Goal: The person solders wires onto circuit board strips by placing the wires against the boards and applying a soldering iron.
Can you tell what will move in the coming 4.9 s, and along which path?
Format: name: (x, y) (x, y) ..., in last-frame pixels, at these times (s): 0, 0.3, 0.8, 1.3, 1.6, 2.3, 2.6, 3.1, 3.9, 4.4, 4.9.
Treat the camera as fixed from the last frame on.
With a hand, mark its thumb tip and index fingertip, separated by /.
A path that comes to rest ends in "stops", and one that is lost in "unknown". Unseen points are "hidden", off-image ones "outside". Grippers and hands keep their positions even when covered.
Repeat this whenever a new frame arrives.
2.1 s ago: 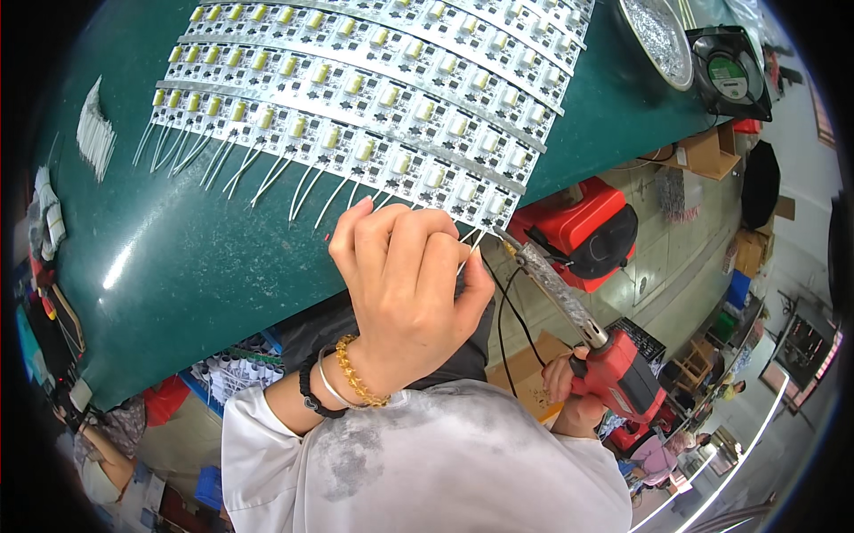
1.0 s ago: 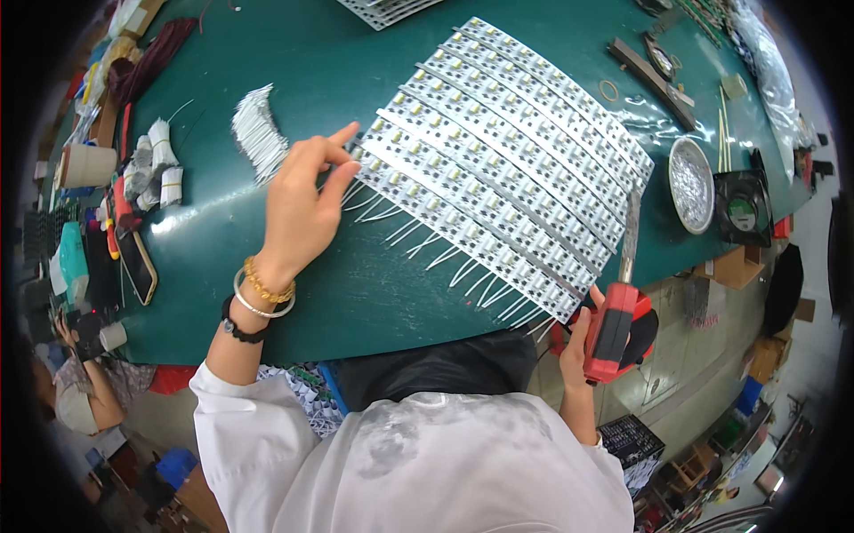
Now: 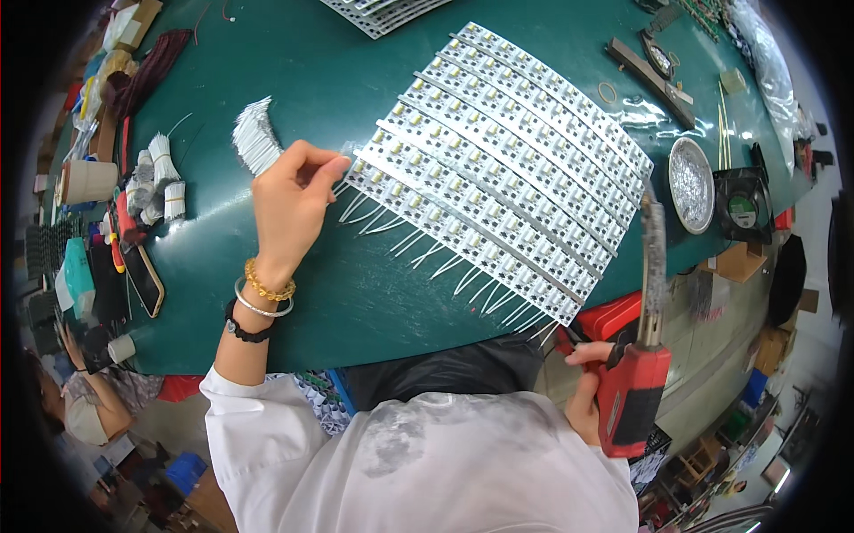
red soldering gun: (638, 373) (585, 319) (530, 230) (521, 229) (545, 231) (548, 234) (548, 237) (534, 231) (538, 237) (564, 248) (569, 261)
short white wire: (344, 156) (357, 148) (363, 156) (363, 155) (362, 155) (351, 159) (342, 169) (349, 167) (351, 169) (343, 169) (343, 169)
left hand: (338, 161)/(337, 163) (358, 155)/(351, 162) (367, 165)/(360, 174) (367, 164)/(359, 173) (368, 164)/(360, 172) (354, 159)/(349, 162) (359, 166)/(353, 163) (363, 166)/(356, 165) (366, 165)/(353, 169) (312, 164)/(301, 152) (277, 178)/(267, 183)
right hand: (585, 362)/(595, 346) (516, 352)/(521, 339) (511, 299)/(506, 258) (491, 294)/(494, 267) (527, 306)/(519, 252) (524, 309)/(522, 251) (523, 313)/(519, 253) (515, 304)/(504, 262) (502, 305)/(507, 261) (536, 315)/(537, 253) (539, 330)/(538, 262)

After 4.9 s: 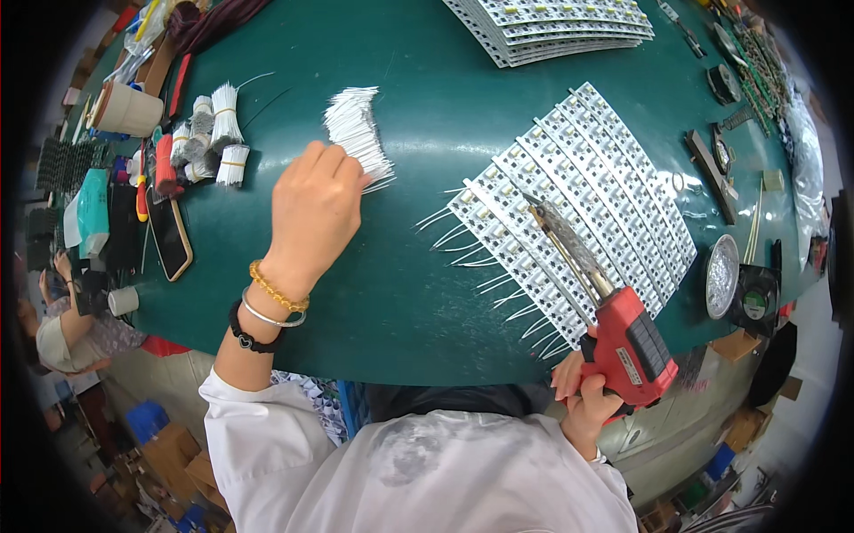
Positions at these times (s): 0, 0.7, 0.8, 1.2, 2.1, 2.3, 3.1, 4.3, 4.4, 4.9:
red soldering gun: (623, 328) (618, 324) (611, 322) (607, 317) (610, 318) (618, 322) (599, 331) (615, 344) (611, 341) (603, 337)
small bunch of white wires: (372, 184) (469, 204) (464, 205) (467, 208) (460, 204) (470, 203) hidden (484, 226) stops
left hand: (362, 178)/(352, 181) (473, 206)/(462, 205) (472, 208)/(461, 207) (474, 209)/(464, 209) (470, 209)/(458, 207) (474, 204)/(464, 203) unknown
right hand: (593, 383)/(592, 321) (594, 388)/(581, 326) (589, 385)/(576, 326) (593, 380)/(567, 334) (594, 379)/(574, 323) (597, 383)/(577, 326) (558, 390)/(561, 352) (588, 404)/(577, 340) (581, 401)/(574, 341) (573, 397)/(570, 349)

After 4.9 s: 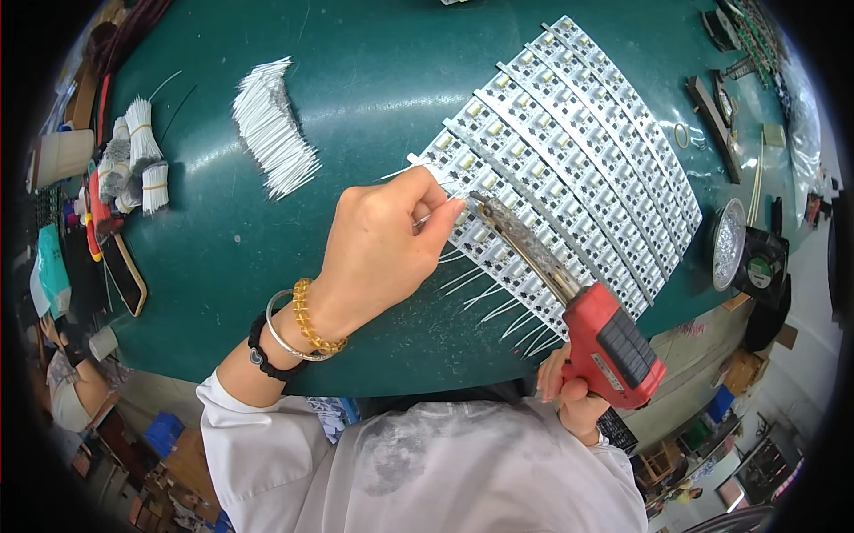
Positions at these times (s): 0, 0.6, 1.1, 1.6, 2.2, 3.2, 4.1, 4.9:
red soldering gun: (598, 324) (625, 335) (613, 338) (595, 332) (615, 340) (604, 343) stops
small bunch of white wires: (444, 208) (437, 207) (454, 207) (452, 206) (450, 204) (470, 216) stops
left hand: (456, 206)/(433, 214) (426, 208)/(424, 203) (459, 207)/(438, 214) (460, 206)/(438, 216) (455, 206)/(435, 211) (470, 221)/(450, 227) (472, 221)/(448, 231) (474, 222)/(455, 229)
right hand: (565, 399)/(560, 333) (590, 408)/(579, 321) (578, 410)/(570, 330) (557, 389)/(558, 345) (586, 408)/(573, 328) (584, 417)/(565, 340) (575, 414)/(568, 336) (574, 413)/(565, 339)

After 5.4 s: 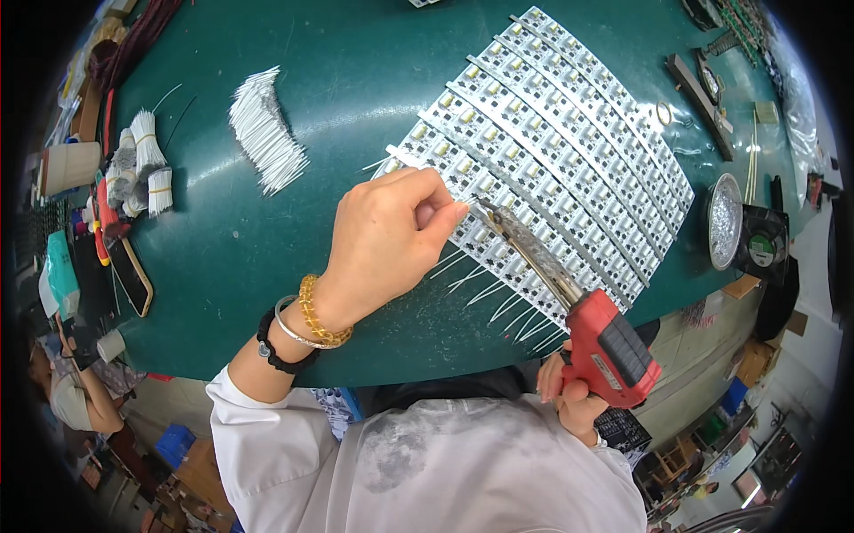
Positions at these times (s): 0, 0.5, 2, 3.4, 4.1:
small bunch of white wires: (458, 204) hidden (467, 222) (474, 221) (475, 222)

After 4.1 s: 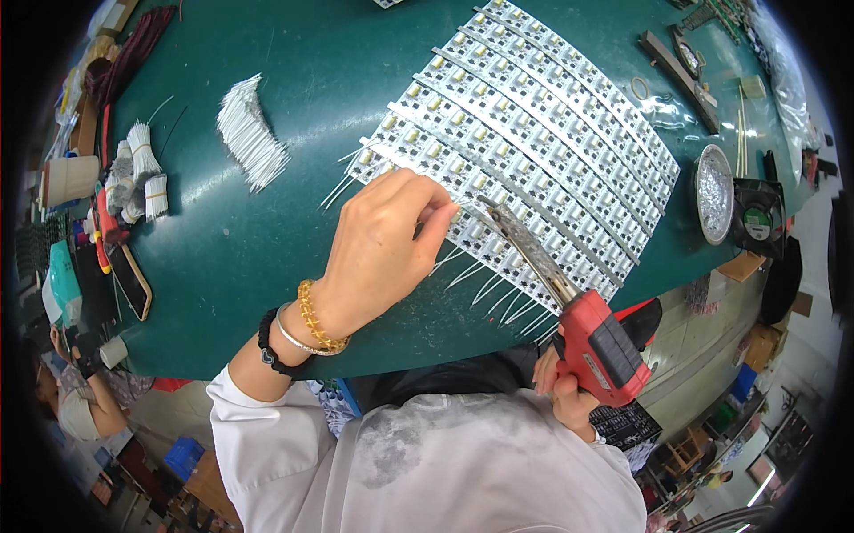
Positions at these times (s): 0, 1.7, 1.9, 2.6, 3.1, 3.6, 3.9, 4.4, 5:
red soldering gun: (590, 329) (586, 319) (587, 322) (594, 319) (616, 315) (624, 318) (628, 323) (628, 330) (627, 340)
small bunch of white wires: hidden hidden hidden hidden hidden (283, 173) (282, 173) (244, 178) (471, 208)
left hand: (448, 209)/(442, 206) (449, 209)/(437, 213) (449, 209)/(437, 211) (444, 213)/(430, 214) (263, 176)/(258, 162) (263, 178)/(262, 178) (269, 179)/(267, 176) (240, 195)/(237, 196) (456, 216)/(443, 222)
right hand: (541, 381)/(549, 338) (554, 377)/(550, 330) (556, 379)/(554, 319) (564, 380)/(562, 311) (592, 367)/(580, 305) (596, 369)/(588, 307) (606, 375)/(594, 310) (606, 383)/(592, 315) (591, 412)/(584, 332)

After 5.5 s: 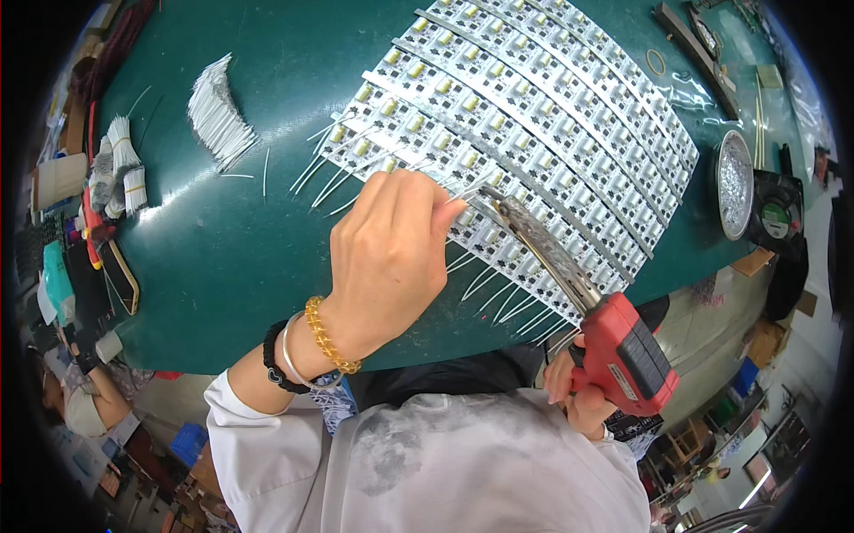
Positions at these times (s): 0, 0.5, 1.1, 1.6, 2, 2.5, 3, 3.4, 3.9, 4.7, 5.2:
red soldering gun: (614, 333) (609, 335) (625, 341) (614, 340) (599, 344) (618, 347) (614, 350) (608, 344) (623, 348) (616, 348) (618, 353)
small bunch of white wires: (466, 191) (462, 192) (464, 196) (447, 207) (445, 207) (443, 207) (461, 226) (462, 225) (461, 216) (462, 229) (463, 229)
right hand: (579, 426)/(569, 335) (574, 416)/(556, 345) (589, 415)/(581, 328) (581, 419)/(569, 338) (574, 392)/(553, 353) (578, 422)/(576, 331) (581, 424)/(579, 342) (574, 410)/(565, 345) (583, 415)/(581, 332) (583, 418)/(572, 348) (578, 415)/(575, 344)

